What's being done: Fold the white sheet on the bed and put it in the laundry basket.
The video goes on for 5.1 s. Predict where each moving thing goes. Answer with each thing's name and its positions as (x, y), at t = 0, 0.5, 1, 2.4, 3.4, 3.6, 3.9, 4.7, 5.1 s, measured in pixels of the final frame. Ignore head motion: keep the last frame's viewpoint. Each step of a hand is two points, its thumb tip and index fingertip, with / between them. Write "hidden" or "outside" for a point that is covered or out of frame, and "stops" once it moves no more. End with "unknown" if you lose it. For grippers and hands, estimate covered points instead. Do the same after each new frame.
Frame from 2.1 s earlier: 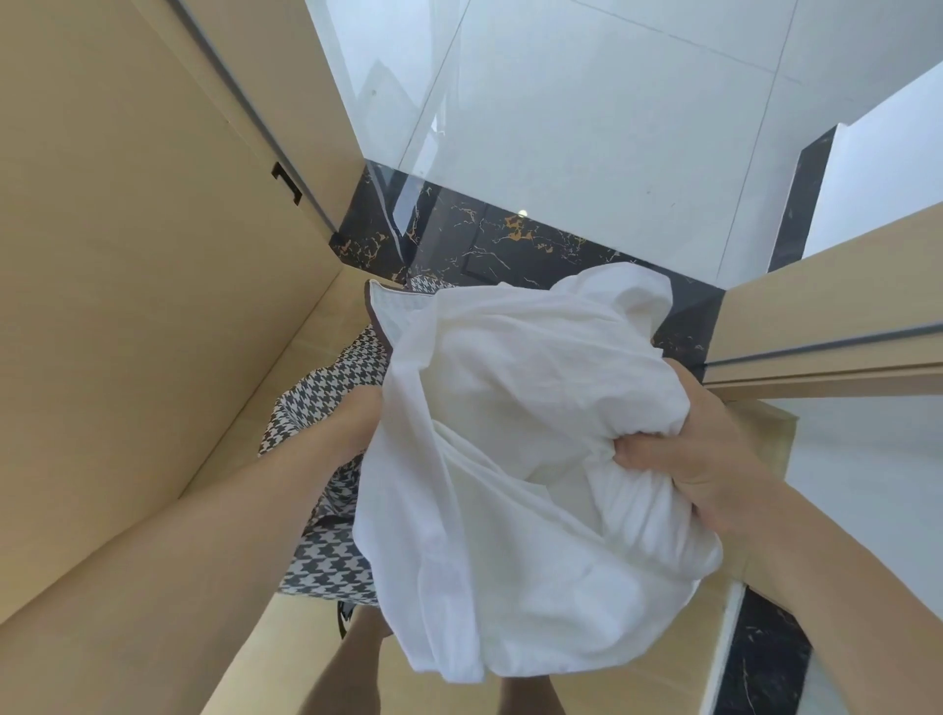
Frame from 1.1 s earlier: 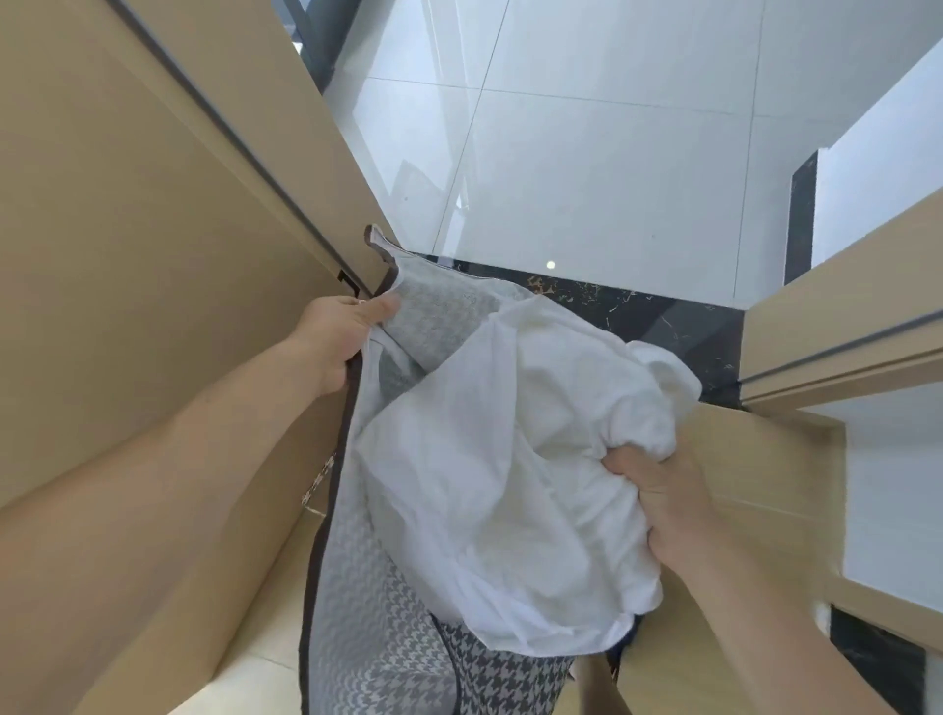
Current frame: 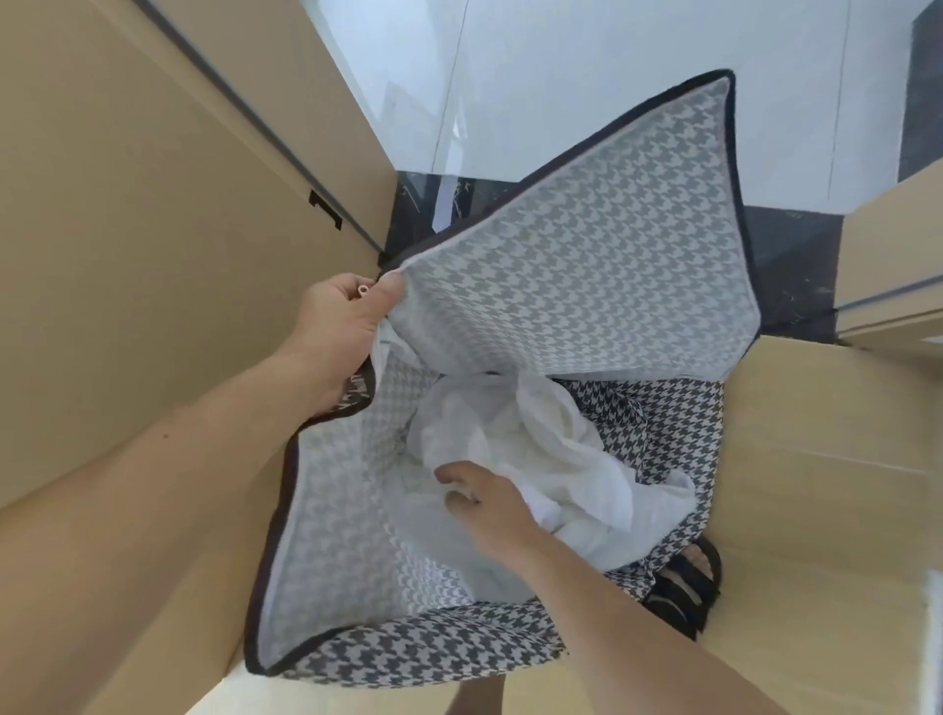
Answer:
bundled white sheet: (530, 472) (524, 481) (496, 465) (574, 520) stops
houndstooth laundry bag: (508, 413) (507, 418) (500, 411) (508, 439) (651, 516) (650, 495) (639, 483) (696, 548) outside
left hand: (401, 274)/(394, 299) (390, 260)/(383, 292) (372, 273)/(359, 304) (361, 370)/(343, 362) (461, 360)/(406, 353) (459, 365)/(412, 371) (445, 367)/(403, 368) (367, 454)/(374, 455) (248, 510)/(232, 527)
right hand: (450, 492)/(432, 471) (629, 474)/(674, 487) (553, 444)/(556, 445) (671, 476)/(655, 501) (756, 533)/(762, 513) (699, 582)/(706, 586) (621, 586)/(611, 579) (903, 642)/outside outside

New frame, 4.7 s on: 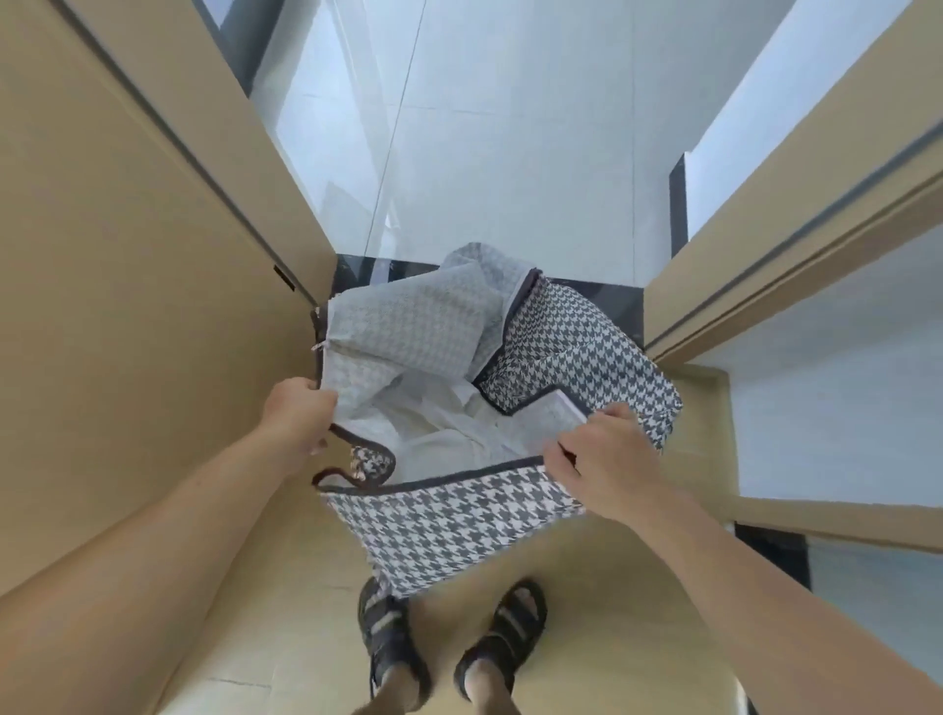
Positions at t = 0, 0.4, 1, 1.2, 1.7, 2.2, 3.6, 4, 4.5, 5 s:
houndstooth laundry bag: (486, 420) (456, 511) (476, 497) (486, 496) (482, 487) (485, 431) (502, 503) (515, 458) (481, 488) (481, 488)
left hand: (325, 398)/(329, 401) (268, 409)/(256, 422) (302, 457)/(286, 476) (315, 469)/(307, 485) (311, 443)/(312, 460) (221, 289)/(231, 314) (349, 414)/(366, 392) (285, 487)/(280, 424) (376, 475)/(369, 412) (369, 456)/(365, 384)
right hand: (551, 432)/(581, 474) (605, 691)/outside (548, 604)/(539, 558) (540, 552)/(544, 508) (540, 486)/(537, 487) (792, 296)/(772, 329) (612, 448)/(621, 392) (677, 483)/(696, 420) (583, 484)/(599, 419) (539, 485)/(557, 410)

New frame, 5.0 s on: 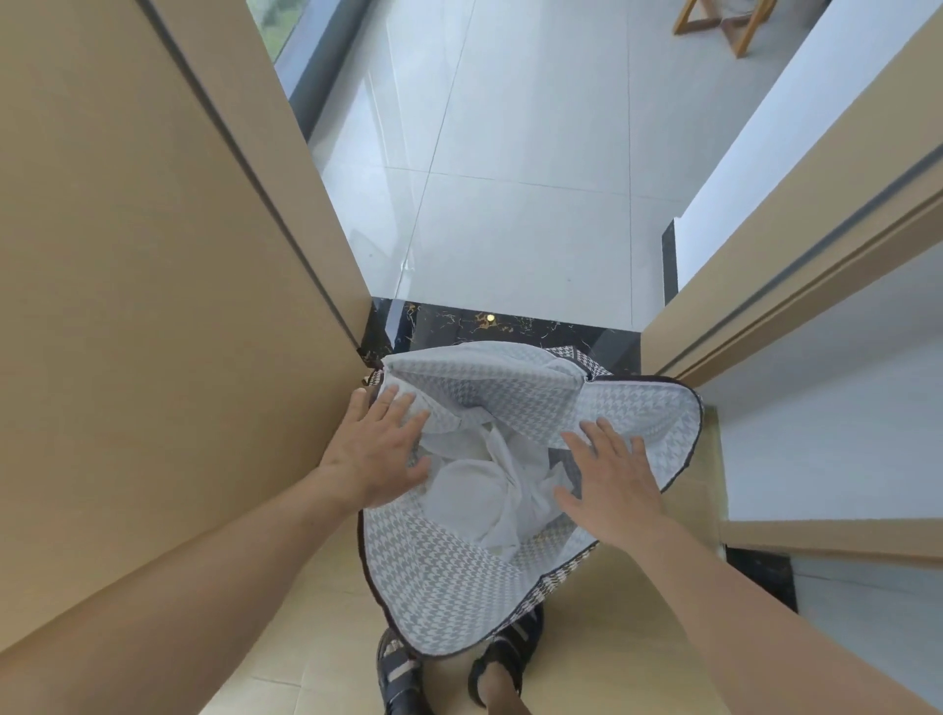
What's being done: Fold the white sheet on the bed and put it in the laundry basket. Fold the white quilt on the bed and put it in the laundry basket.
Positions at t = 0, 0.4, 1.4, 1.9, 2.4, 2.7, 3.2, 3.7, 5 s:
left hand: (431, 451)/(426, 399) (497, 391)/(505, 308) unknown
right hand: (553, 477)/(567, 423) (618, 457)/(679, 384) unknown

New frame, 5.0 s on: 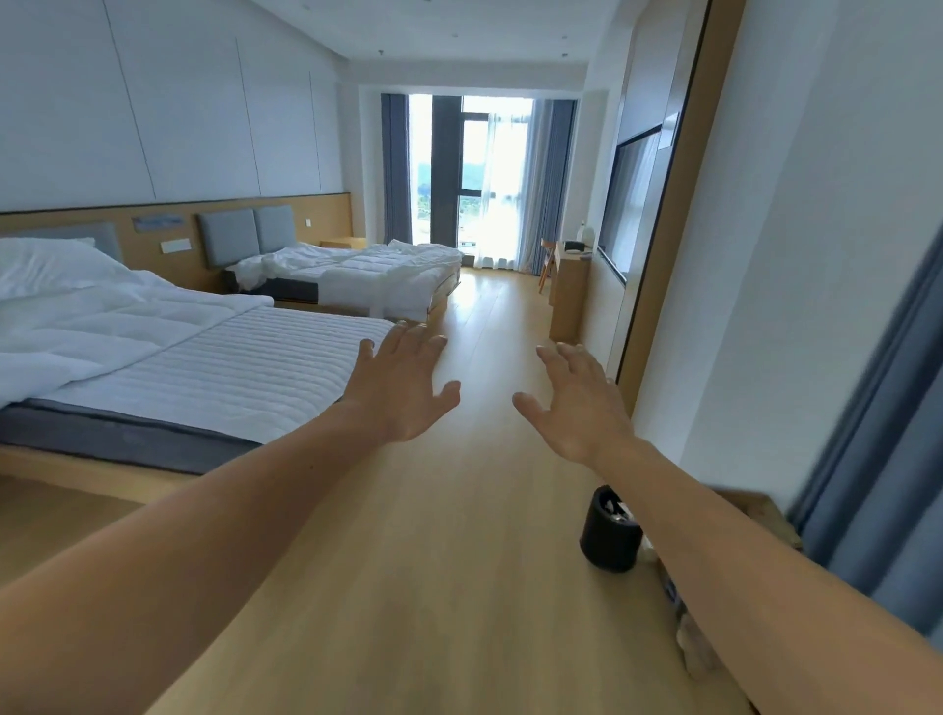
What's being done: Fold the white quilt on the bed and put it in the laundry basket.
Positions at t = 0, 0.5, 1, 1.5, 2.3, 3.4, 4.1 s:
left hand: (453, 380)/(438, 337) (469, 296)/(456, 271) (457, 257)/(449, 241) (474, 244)/(467, 232) (456, 230)/(451, 221) (417, 217)/(411, 211) (395, 216)/(389, 212)
right hand: (519, 389)/(541, 344) (505, 301)/(516, 276) (481, 265)/(490, 251) (492, 250)/(498, 239) (474, 236)/(478, 228) (430, 220)/(431, 214) (403, 221)/(403, 216)

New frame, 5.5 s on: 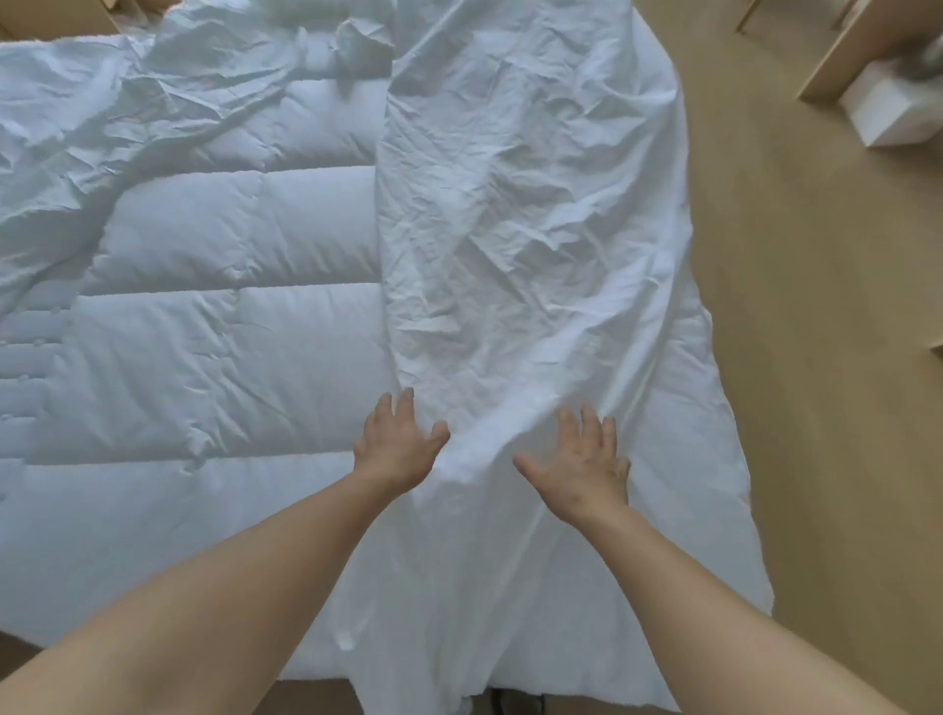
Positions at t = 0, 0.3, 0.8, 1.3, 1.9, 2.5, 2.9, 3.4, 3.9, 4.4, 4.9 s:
long wrinkled white sheet: (516, 295) (516, 295) (491, 329) (460, 88) (439, 142) (429, 294) (448, 296) (454, 308) (448, 287) (461, 248) (443, 154)
left hand: (442, 420)/(404, 386) (446, 396)/(400, 360) (442, 388)/(445, 400) outside (349, 182)/(349, 239) (356, 479)/(350, 498) (423, 389)/(355, 351) (429, 433)/(424, 420) (427, 316)/(368, 311) (451, 238)/(439, 252) (405, 6)/(405, 52)
right hand: (518, 451)/(568, 404) (488, 411)/(579, 391) (490, 412)/(539, 409) (485, 18)/(524, 43) (485, 196)/(462, 244) (445, 495)/(471, 494) (427, 409)/(500, 349) (452, 457)/(473, 416) (467, 343)/(539, 315) (463, 264)/(503, 255) (483, 115)/(488, 68)

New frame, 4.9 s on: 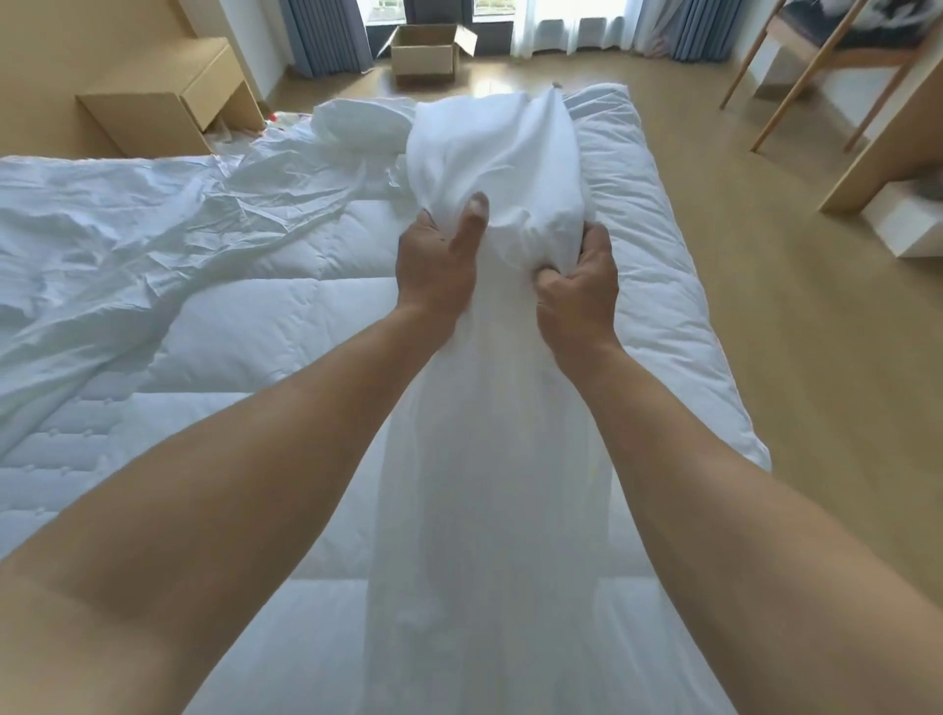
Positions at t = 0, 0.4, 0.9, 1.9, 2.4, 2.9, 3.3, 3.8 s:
long wrinkled white sheet: (498, 295) (448, 449) (440, 475) (479, 411) (464, 355) (465, 349) (464, 322) (418, 514)
left hand: (481, 192)/(476, 224) (353, 479)/(378, 513) outside (454, 527)/(440, 515) (437, 367)/(369, 352) (442, 345)/(436, 355) (435, 309)/(438, 322) (352, 561)/(395, 564)
right hand: (545, 274)/(552, 236) (493, 582)/(521, 543) outside (500, 569)/(522, 552) (480, 392)/(557, 351) (483, 377)/(507, 373) (494, 335)/(512, 313) (490, 600)/(511, 578)

